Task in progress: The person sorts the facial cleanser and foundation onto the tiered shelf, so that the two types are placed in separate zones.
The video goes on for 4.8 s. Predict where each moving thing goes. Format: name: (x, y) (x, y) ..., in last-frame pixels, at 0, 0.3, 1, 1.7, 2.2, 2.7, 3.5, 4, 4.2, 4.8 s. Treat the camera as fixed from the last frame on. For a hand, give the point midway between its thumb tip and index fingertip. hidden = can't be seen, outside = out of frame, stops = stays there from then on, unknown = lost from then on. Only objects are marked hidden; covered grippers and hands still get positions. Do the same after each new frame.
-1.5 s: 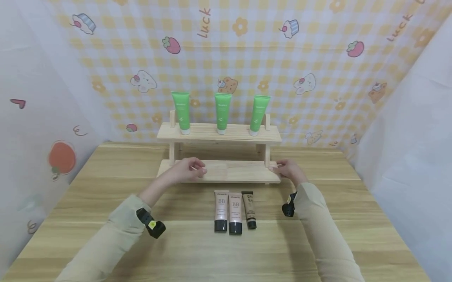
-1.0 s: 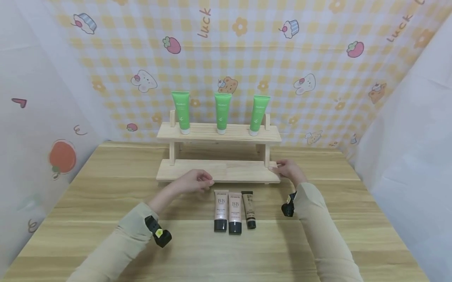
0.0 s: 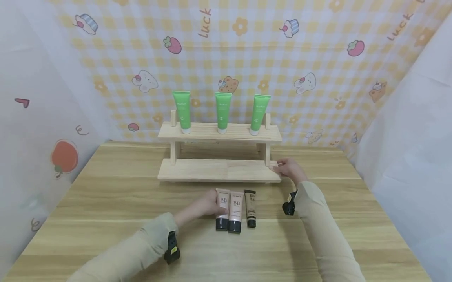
pink BB cream tube with black cap: (222, 208) (223, 208) (222, 208) (232, 196) (240, 184) (248, 168) (254, 157) stops
left hand: (223, 212) (224, 213) (222, 212) (230, 198) (238, 186) (245, 171) (253, 158) (254, 160) (254, 161) (245, 167)

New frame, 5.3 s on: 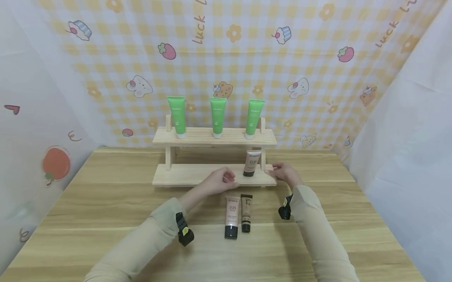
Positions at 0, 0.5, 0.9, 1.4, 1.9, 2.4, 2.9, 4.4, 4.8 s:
pink BB cream tube with black cap: (232, 217) (232, 217) (232, 217) (232, 217) (232, 216) (232, 212) (226, 196) (216, 165) (217, 161)
left hand: (234, 182) (225, 203) (226, 214) (231, 220) (231, 221) (228, 216) (223, 200) (212, 167) (214, 161)

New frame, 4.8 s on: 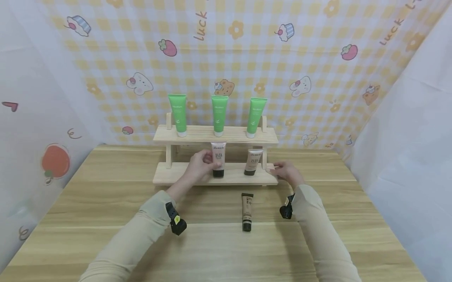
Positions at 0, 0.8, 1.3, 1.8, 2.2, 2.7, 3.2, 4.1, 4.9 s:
slim tan foundation tube: (247, 211) (247, 211) (247, 211) (247, 211) (247, 211) (247, 211) (249, 211) (249, 210) (229, 204)
left hand: (215, 159) (215, 162) (211, 163) (216, 179) (227, 190) (241, 209) (249, 216) (248, 216) (228, 207)

